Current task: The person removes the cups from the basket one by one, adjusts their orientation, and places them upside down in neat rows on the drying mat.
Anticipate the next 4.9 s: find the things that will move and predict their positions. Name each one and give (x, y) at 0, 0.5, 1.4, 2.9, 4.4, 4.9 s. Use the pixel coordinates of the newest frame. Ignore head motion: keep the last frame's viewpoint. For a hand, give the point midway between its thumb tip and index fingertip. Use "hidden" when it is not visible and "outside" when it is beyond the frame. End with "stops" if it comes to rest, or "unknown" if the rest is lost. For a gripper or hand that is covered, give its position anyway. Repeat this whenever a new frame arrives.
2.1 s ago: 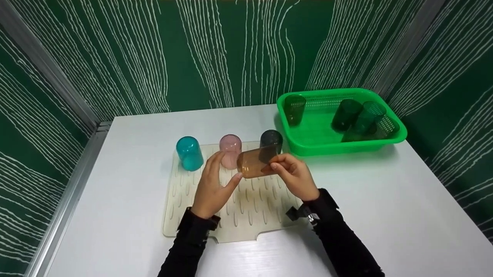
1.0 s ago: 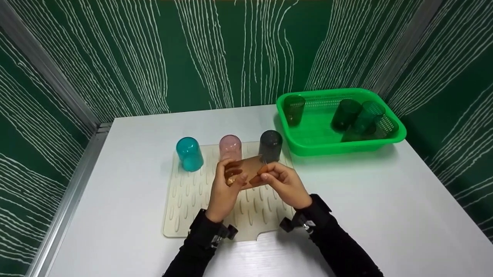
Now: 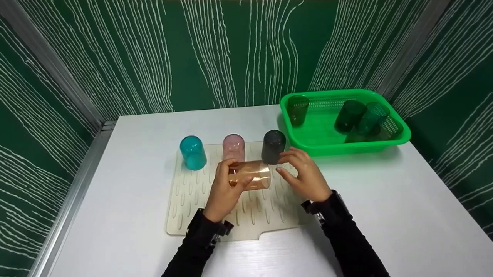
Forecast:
amber plastic cup: (250, 175) (238, 179) (193, 180) (191, 177) stops
left hand: (255, 167) (245, 168) (210, 166) (216, 158) (246, 178) (247, 178)
right hand: (287, 165) (300, 167) (305, 165) (303, 166) (311, 145) (345, 118)

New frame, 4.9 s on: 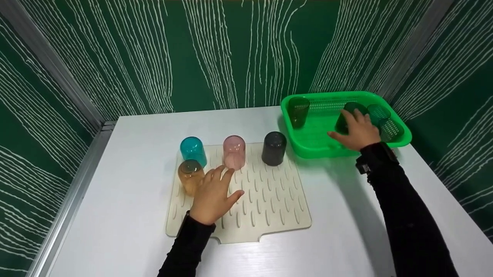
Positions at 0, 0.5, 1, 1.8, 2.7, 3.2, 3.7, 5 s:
amber plastic cup: (359, 138) (358, 138) (357, 138) (334, 130) (292, 148) (283, 157) (268, 169) (247, 175)
left hand: (248, 179) (247, 179) (248, 179) (247, 179) (249, 180) (247, 176) (255, 169) (251, 166)
right hand: (346, 120) (361, 128) (365, 141) (347, 129) (309, 153) (299, 162) (287, 174) (284, 179)

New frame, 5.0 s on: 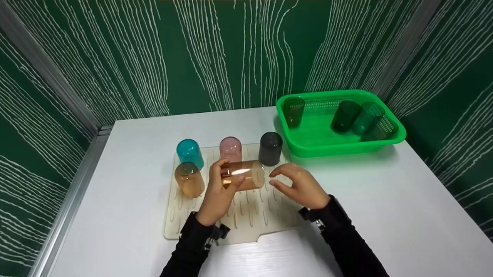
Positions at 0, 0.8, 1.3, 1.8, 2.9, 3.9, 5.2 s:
left hand: (247, 166) (252, 170) (256, 167) (257, 165) (244, 173) (239, 176) (241, 176)
right hand: (280, 178) (295, 173) (294, 174) (294, 175) (293, 174) (330, 126) (375, 137)

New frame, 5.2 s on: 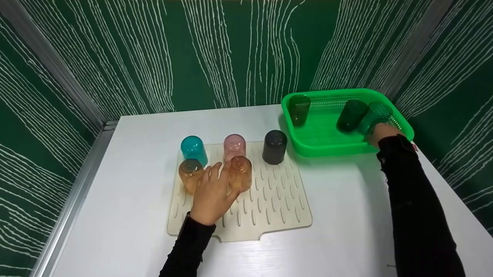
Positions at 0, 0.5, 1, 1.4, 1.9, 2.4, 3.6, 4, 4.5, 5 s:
pink plastic cup: (381, 132) (372, 133) (351, 124) (319, 124) (294, 143) (281, 155) (265, 167) (267, 167) (269, 165) (275, 172)
left hand: (244, 174) (244, 174) (244, 174) (244, 174) (245, 173) (245, 171) (264, 155) (270, 157) (273, 155) (292, 159)
right hand: (382, 137) (381, 135) (366, 117) (335, 125) (317, 146) (303, 160) (294, 171) (296, 170) (314, 158) (313, 163)

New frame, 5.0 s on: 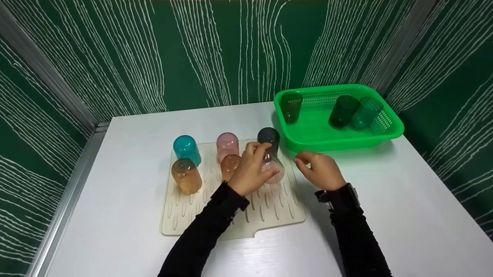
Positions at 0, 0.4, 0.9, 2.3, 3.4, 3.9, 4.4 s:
left hand: (284, 156) (292, 160) (295, 160) (279, 168) (241, 180) stops
right hand: (305, 159) (307, 159) (306, 160) (304, 162) (305, 157) (305, 106) (299, 87)

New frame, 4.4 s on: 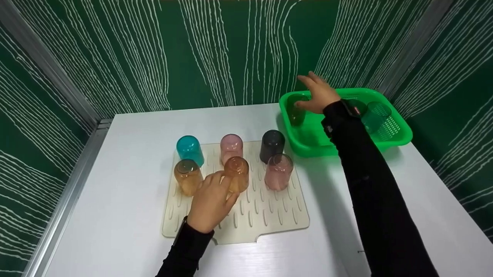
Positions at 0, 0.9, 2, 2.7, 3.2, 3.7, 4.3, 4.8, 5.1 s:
amber plastic cup: (296, 111) (298, 111) (307, 118) (303, 115) (287, 146) (266, 162) (248, 177) (247, 178) (244, 179)
left hand: (244, 183) (244, 185) (245, 185) (248, 187) (248, 188) (248, 168) (250, 164) (254, 170) (251, 171)
right hand: (307, 90) (309, 118) (324, 111) (325, 117) (311, 151) (294, 165) (277, 181) (277, 184) (284, 178)

